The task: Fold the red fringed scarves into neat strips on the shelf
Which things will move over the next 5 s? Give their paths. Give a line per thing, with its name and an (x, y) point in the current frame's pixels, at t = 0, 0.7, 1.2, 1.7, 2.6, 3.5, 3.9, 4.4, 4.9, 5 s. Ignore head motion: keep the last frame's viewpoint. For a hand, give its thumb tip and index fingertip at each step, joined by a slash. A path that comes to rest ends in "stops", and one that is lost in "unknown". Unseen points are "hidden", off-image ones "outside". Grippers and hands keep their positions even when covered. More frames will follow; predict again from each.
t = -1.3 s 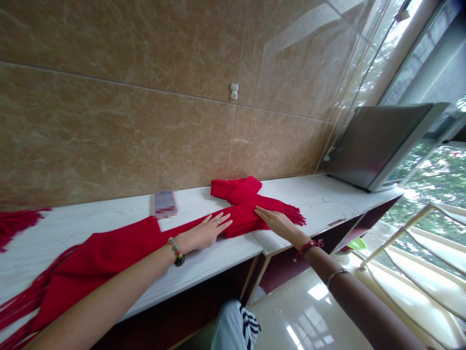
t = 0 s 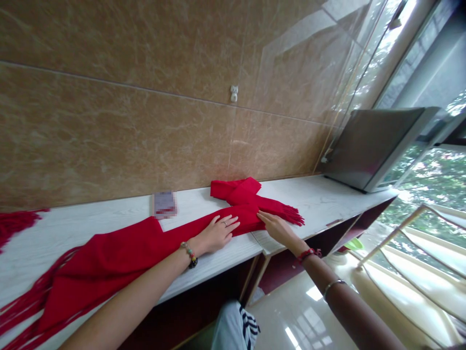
left hand: (231, 232)/(241, 224) (236, 225)/(240, 215) (213, 244)/(217, 221) (215, 233)/(224, 219) (215, 222)/(222, 219) (220, 218)/(224, 219) (222, 229)/(229, 226) (218, 222)/(237, 217) (215, 226)/(237, 219) (214, 227)/(236, 219)
right hand: (268, 223)/(256, 214) (246, 218)/(242, 209) (234, 212)/(230, 204) (237, 219)/(232, 210) (243, 224)/(236, 217) (251, 215)/(244, 213) (255, 225)/(248, 225) (258, 223)/(249, 220) (249, 219)/(243, 212) (246, 219)/(241, 209)

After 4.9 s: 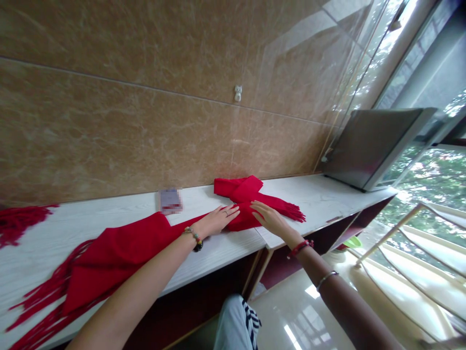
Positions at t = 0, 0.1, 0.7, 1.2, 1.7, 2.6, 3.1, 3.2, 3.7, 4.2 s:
left hand: (220, 220)/(241, 214) (219, 221)/(240, 214) (236, 224)/(240, 214) (230, 225)/(236, 212) (227, 224)/(233, 211) (228, 225)/(233, 212) (228, 225)/(233, 212) (228, 224)/(232, 211) (201, 220)/(198, 203) (93, 266)/(103, 235)
right hand: (253, 214)/(247, 208) (250, 214)/(244, 205) (244, 214)/(239, 208) (248, 210)/(245, 201) (243, 214)/(239, 208) (245, 219)/(240, 215) (257, 214)/(249, 212) (253, 212)/(247, 207) (231, 216)/(228, 205) (159, 246)/(152, 232)

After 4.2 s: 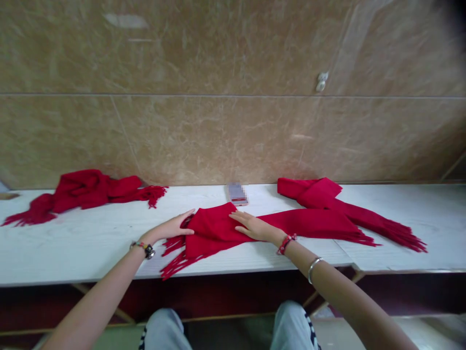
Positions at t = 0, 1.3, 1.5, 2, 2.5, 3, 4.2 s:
red fringed scarf: (240, 227) (231, 228) (230, 227) (226, 229) (226, 230) (224, 228) (223, 226)
left hand: (194, 229)/(197, 209) (128, 190)/(128, 190) (135, 197)/(133, 186) (115, 232)/(119, 224) (156, 228)/(154, 214) (164, 215)/(181, 211) (112, 224)/(118, 218)
right hand: (235, 228)/(229, 215) (248, 218)/(240, 216) (247, 218)/(240, 216) (245, 221)/(236, 219) (243, 225)/(236, 221) (241, 235)/(235, 227) (246, 233)/(233, 229)

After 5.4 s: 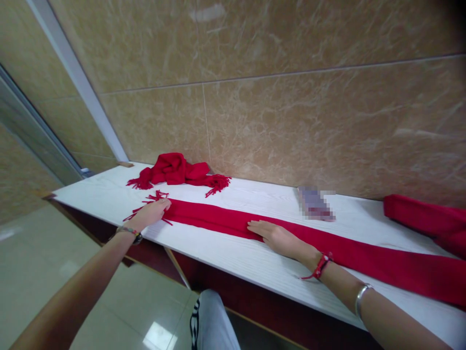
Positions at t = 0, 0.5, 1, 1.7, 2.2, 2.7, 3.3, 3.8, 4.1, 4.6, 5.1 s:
red fringed scarf: (285, 231) (288, 231) (288, 234) (292, 235) (291, 237) (295, 239) (299, 240) (300, 238) (299, 238) stops
left hand: (161, 210)/(169, 211) (172, 209)/(191, 203) (160, 217)/(184, 209) (193, 214)/(205, 207) (226, 227)/(233, 219) (241, 232)/(248, 222) (274, 240)/(283, 230) (274, 241)/(287, 234) (273, 241)/(285, 233) (273, 241)/(284, 233) (356, 264)/(378, 262)
right hand: (263, 235)/(246, 228) (263, 231)/(249, 224) (268, 240)/(251, 234) (270, 247)/(252, 240) (269, 253)/(255, 233) (299, 258)/(285, 236) (311, 255)/(296, 237) (320, 249)/(312, 229) (327, 252)/(316, 234) (388, 261)/(376, 238) (446, 285)/(415, 269)

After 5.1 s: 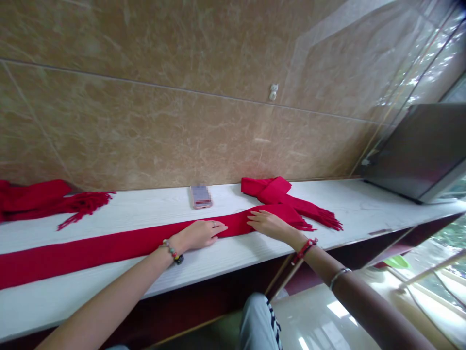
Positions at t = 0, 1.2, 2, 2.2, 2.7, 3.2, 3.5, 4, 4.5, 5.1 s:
left hand: (216, 237)/(227, 229) (210, 234)/(228, 225) (217, 222)/(232, 220) (224, 225)/(229, 223) (223, 229)/(229, 227) (218, 237)/(232, 226) (232, 236)/(232, 225) (227, 233)/(232, 224) (227, 235)/(231, 224) (225, 235)/(227, 224)
right hand: (255, 227)/(246, 224) (269, 221)/(256, 217) (254, 226)/(249, 223) (253, 221)/(253, 224) (257, 224)/(253, 223) (270, 228)/(265, 213) (242, 226)/(237, 215) (278, 211)/(273, 204) (261, 215)/(255, 208) (234, 226)/(230, 217)

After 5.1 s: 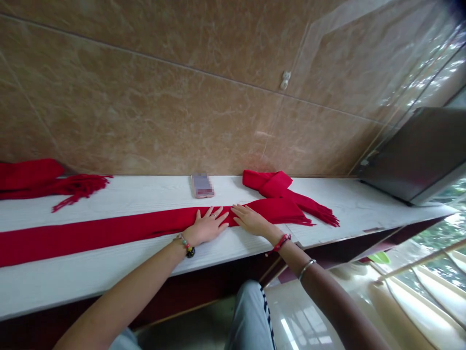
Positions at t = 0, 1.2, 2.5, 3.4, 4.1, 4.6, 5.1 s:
red fringed scarf: (182, 220) (181, 223) (174, 226) (169, 228) (177, 225) (182, 222) (182, 222)
left hand: (227, 225)/(228, 215) (71, 247)/(78, 232) (86, 253)/(102, 233) outside (38, 245)/(52, 229) (177, 227)/(180, 212) (190, 234)/(198, 221)
right hand: (235, 218)/(231, 208) (190, 235)/(182, 222) (147, 249)/(133, 246) (74, 262)/(63, 252) (171, 240)/(167, 222) (224, 220)/(219, 208) (229, 229)/(221, 222)

